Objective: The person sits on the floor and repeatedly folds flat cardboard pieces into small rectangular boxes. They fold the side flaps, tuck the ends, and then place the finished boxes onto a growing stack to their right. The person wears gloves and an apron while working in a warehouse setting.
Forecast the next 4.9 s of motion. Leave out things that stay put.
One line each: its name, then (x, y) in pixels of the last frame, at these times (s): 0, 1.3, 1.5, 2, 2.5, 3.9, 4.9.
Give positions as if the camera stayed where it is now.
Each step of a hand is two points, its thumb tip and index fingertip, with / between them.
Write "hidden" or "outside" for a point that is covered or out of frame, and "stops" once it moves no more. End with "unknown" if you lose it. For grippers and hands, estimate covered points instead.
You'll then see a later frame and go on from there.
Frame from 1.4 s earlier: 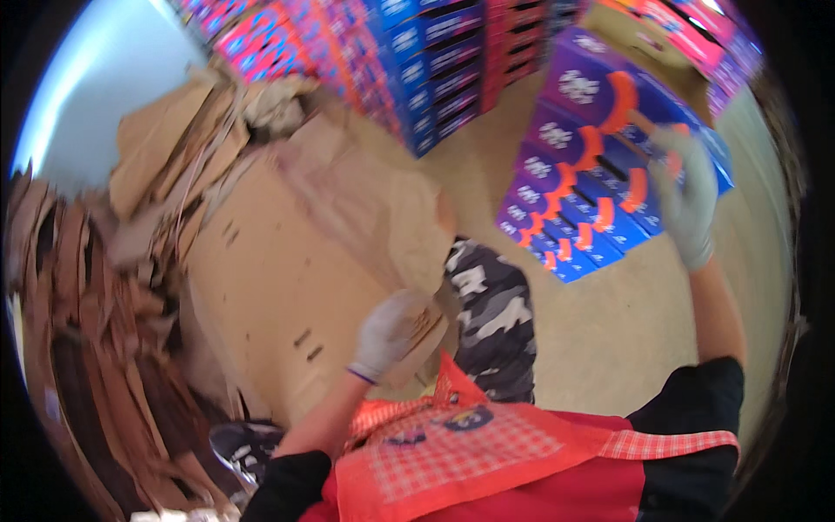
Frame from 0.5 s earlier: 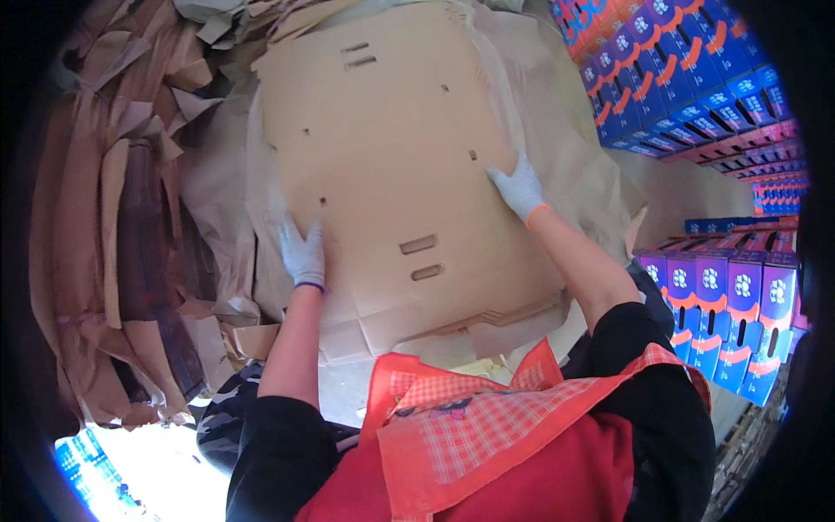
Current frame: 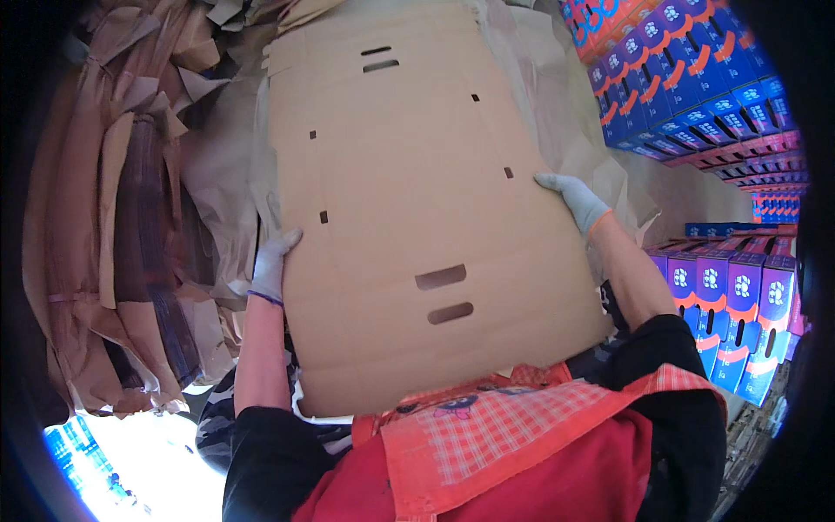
cherry tomato cardboard box: (411, 196) (466, 312) (443, 264) (447, 195) (406, 305) (384, 256) (568, 213)
left hand: (285, 230)/(299, 225) (426, 416)/(423, 381) (383, 364)/(381, 340) (340, 264)/(330, 243) (480, 340)/(471, 323) (421, 282)/(410, 215) (586, 330)/(571, 250)
right hand: (540, 175)/(527, 174) (530, 402)/(521, 383) (521, 341)/(511, 322) (538, 203)/(532, 175) (516, 287)/(530, 218) (457, 259)/(462, 146) (591, 293)/(609, 252)

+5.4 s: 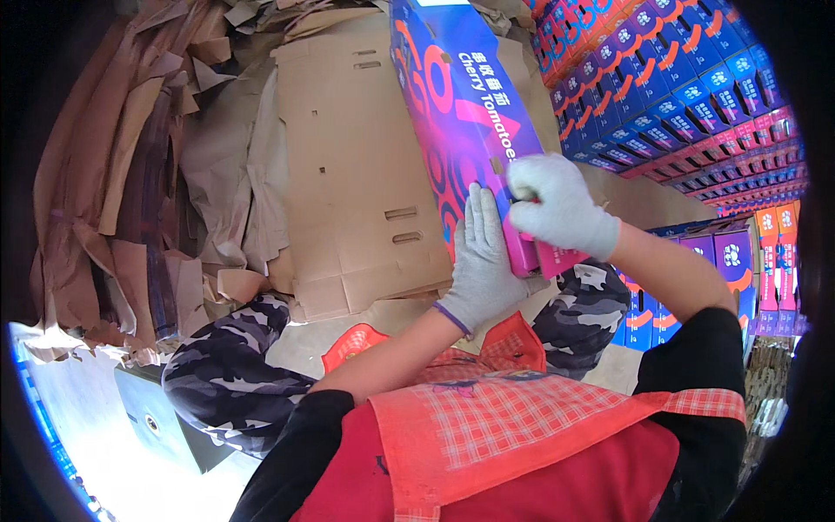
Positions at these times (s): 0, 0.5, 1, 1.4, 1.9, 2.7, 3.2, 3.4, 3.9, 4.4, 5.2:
cherry tomato cardboard box: (476, 144) (456, 147) (415, 181) (417, 174) (416, 261) (441, 156) (347, 221) (344, 213) (350, 219) (360, 183) (487, 144)
left hand: (540, 274)/(486, 186) (511, 268)/(437, 196) (293, 200)/(309, 156) (348, 230)/(341, 222) (374, 408)/(393, 366) (372, 253)/(382, 254) (470, 302)/(467, 229) (467, 250)/(429, 161) (478, 254)/(437, 172) (348, 286)/(344, 240) (542, 281)/(521, 205)
right hand: (511, 210)/(526, 198) (435, 76)/(430, 86) (497, 167)/(486, 159) (474, 233)/(472, 203) (515, 371)/(492, 355) (540, 171)/(526, 116) (496, 119)/(516, 94) (492, 154)/(506, 113) (443, 139)/(458, 138) (432, 169)/(415, 117) (524, 234)/(540, 207)

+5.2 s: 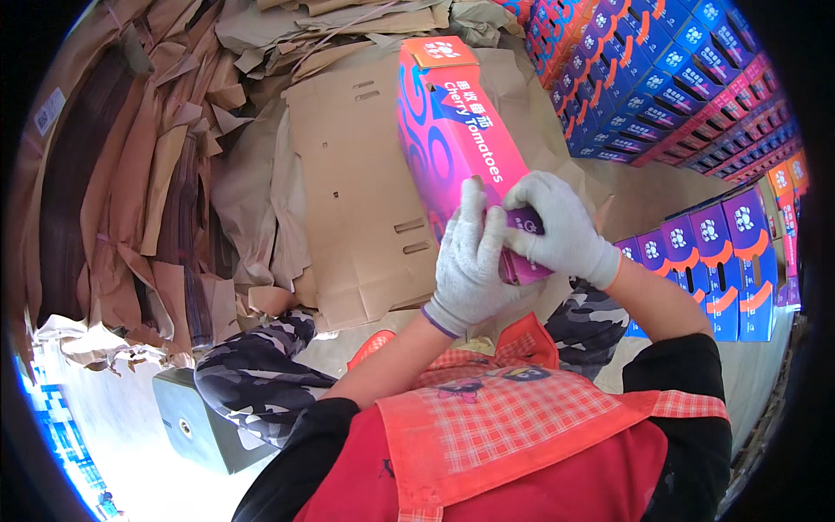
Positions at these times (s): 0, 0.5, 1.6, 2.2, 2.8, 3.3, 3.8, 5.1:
cherry tomato cardboard box: (463, 150) (449, 152) (755, 141) (781, 230) (766, 248) stops
cherry tomato cardboard box: (372, 183) (372, 183) (372, 183) (372, 183) (392, 160) (379, 160) (368, 171) (378, 172)
left hand: (536, 272)/(495, 199) (511, 285)/(470, 221) (694, 287)/(711, 276) (748, 289)/(750, 277) (346, 227)/(332, 208) (290, 206)/(295, 203) (303, 213)/(278, 186) (347, 214)/(329, 196)
right hand: (504, 226)/(515, 198) (392, 234)/(385, 225) unknown

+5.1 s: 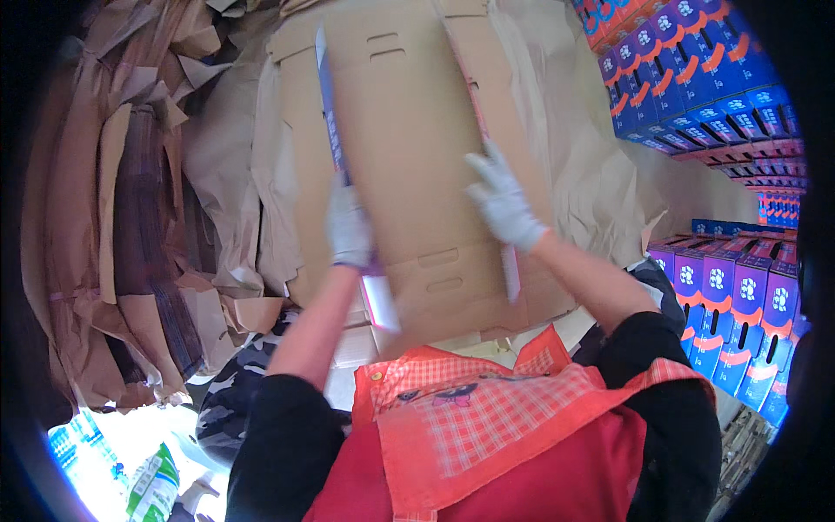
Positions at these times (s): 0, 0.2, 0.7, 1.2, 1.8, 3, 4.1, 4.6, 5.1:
cherry tomato cardboard box: (415, 170) (420, 180) (445, 245) (440, 219) (509, 183) (387, 244) (526, 181) (532, 203) (494, 220)
left hand: (357, 195)/(333, 170) (323, 288)/(337, 267) (404, 344)/(381, 327) (375, 280)/(359, 246) (410, 279)/(425, 268) (526, 336)/(526, 236) (532, 355)/(565, 305) (576, 343)/(524, 254) (543, 362)/(450, 256)
right hand: (470, 195)/(473, 158) (559, 211)/(540, 199) (538, 338)/(523, 299) (519, 263)/(512, 222) (619, 225)/(596, 139) (574, 229)/(593, 226) (592, 196)/(579, 183) (552, 302)/(571, 286) (511, 55)/(507, 25)

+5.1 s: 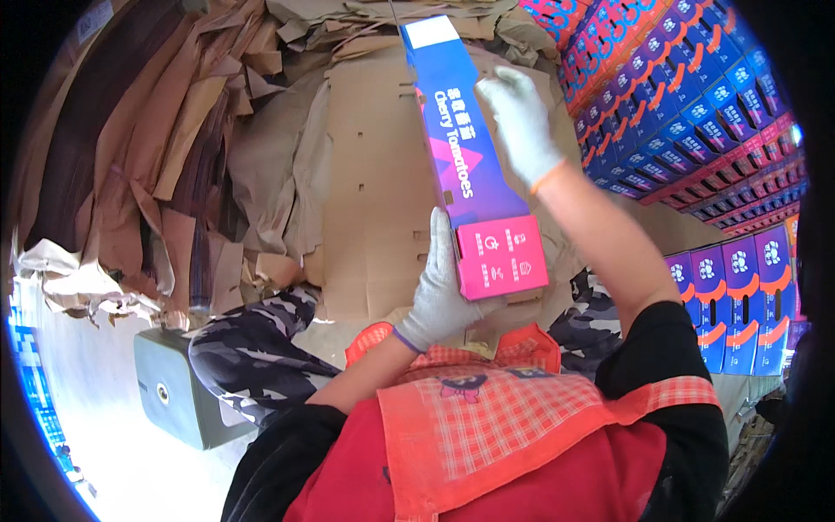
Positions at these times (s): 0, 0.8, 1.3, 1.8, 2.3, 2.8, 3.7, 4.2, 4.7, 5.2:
cherry tomato cardboard box: (470, 163) (458, 209) (449, 238) (434, 195) (456, 170) (420, 202) (422, 214) (445, 184) (531, 171) (506, 165)
left hand: (515, 299)/(443, 212) (361, 269)/(378, 260) (394, 363)/(409, 318) (362, 235)/(345, 209) (453, 274)/(461, 275) (513, 264)/(501, 181) (450, 165)/(444, 122) (441, 309)/(453, 234) (562, 290)/(528, 204) (526, 297)/(505, 232)
right hand: (479, 83)/(480, 71) (512, 302)/(496, 287) (523, 334)/(506, 307) (492, 235)/(509, 204) (533, 193)/(515, 129) (534, 159)/(554, 134) (450, 217)/(450, 171) (499, 245)/(501, 243) (544, 248)/(558, 230) (436, 222)/(435, 211)

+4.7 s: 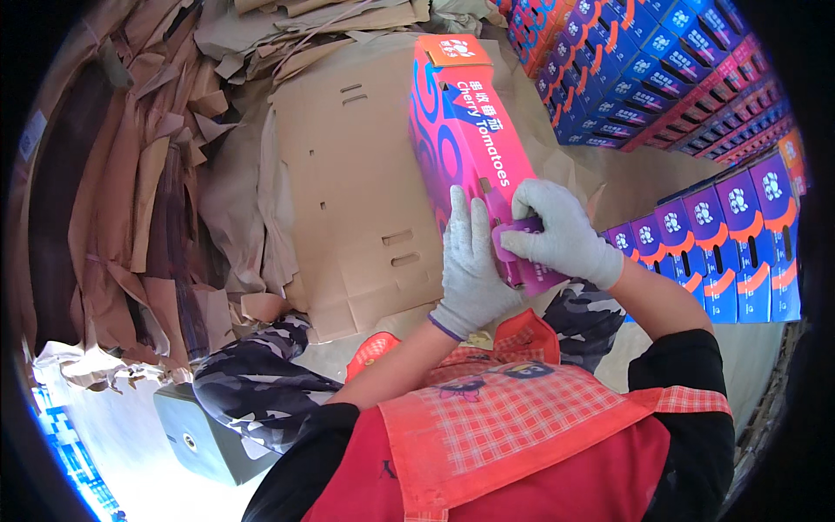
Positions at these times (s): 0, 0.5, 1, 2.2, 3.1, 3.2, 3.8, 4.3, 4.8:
cherry tomato cardboard box: (476, 157) (450, 155) (369, 193) hidden hidden hidden hidden hidden hidden
cherry tomato cardboard box: (365, 189) (365, 189) (365, 189) (365, 189) (373, 177) (373, 173) (377, 175) (371, 166) (378, 197)
left hand: (540, 275)/(477, 194) (502, 289)/(463, 227) (395, 346)/(384, 312) (781, 279)/(793, 270) (305, 227)/(280, 223) (300, 220)/(280, 219) (316, 231)/(301, 223) (323, 272)/(337, 251) (381, 307)/(361, 307)
right hand: (507, 237)/(520, 214) (382, 238)/(379, 227) (404, 286)/(384, 242) unknown

